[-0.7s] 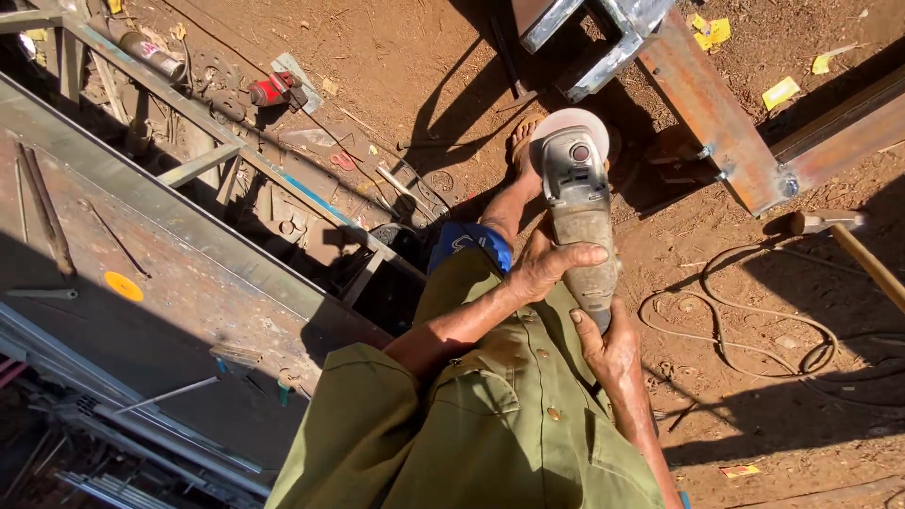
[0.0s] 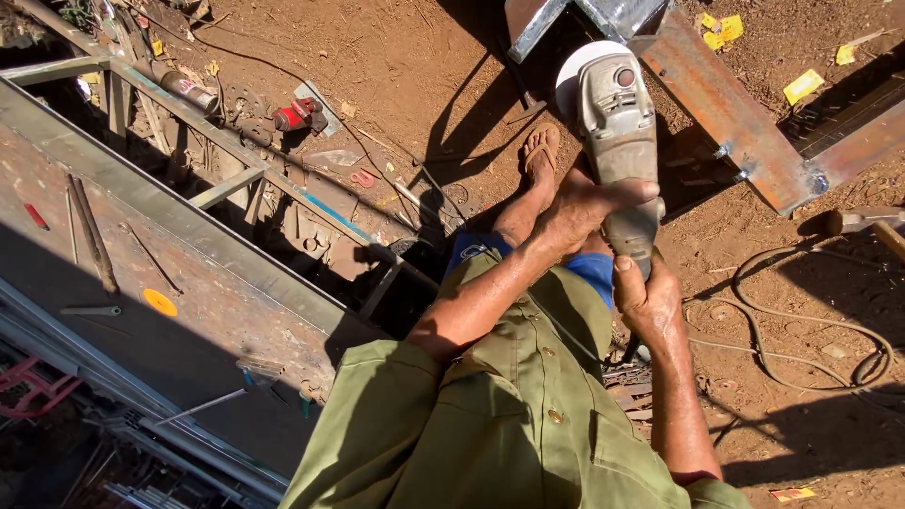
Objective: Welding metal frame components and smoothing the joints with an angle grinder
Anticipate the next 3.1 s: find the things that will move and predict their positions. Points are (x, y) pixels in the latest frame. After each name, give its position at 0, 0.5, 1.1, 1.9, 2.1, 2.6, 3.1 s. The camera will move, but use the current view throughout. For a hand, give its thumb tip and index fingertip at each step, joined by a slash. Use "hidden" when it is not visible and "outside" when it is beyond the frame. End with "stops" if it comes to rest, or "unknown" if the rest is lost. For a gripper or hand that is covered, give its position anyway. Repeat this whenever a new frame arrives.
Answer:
gray angle grinder: (621, 148) (655, 134) (616, 145) (565, 208) (562, 206) (483, 229) (441, 224)
left hand: (654, 197)/(633, 170) (657, 200)/(622, 158) (631, 194)/(589, 149) (565, 256)/(566, 202) (540, 227)/(554, 188) (488, 250)/(505, 233) (453, 251)/(444, 226)
right hand: (621, 258)/(620, 265) (623, 247)/(613, 261) (568, 237)/(545, 250) (530, 290)/(554, 284) (527, 286)/(548, 283) (479, 297)/(503, 279) (456, 288)/(472, 266)

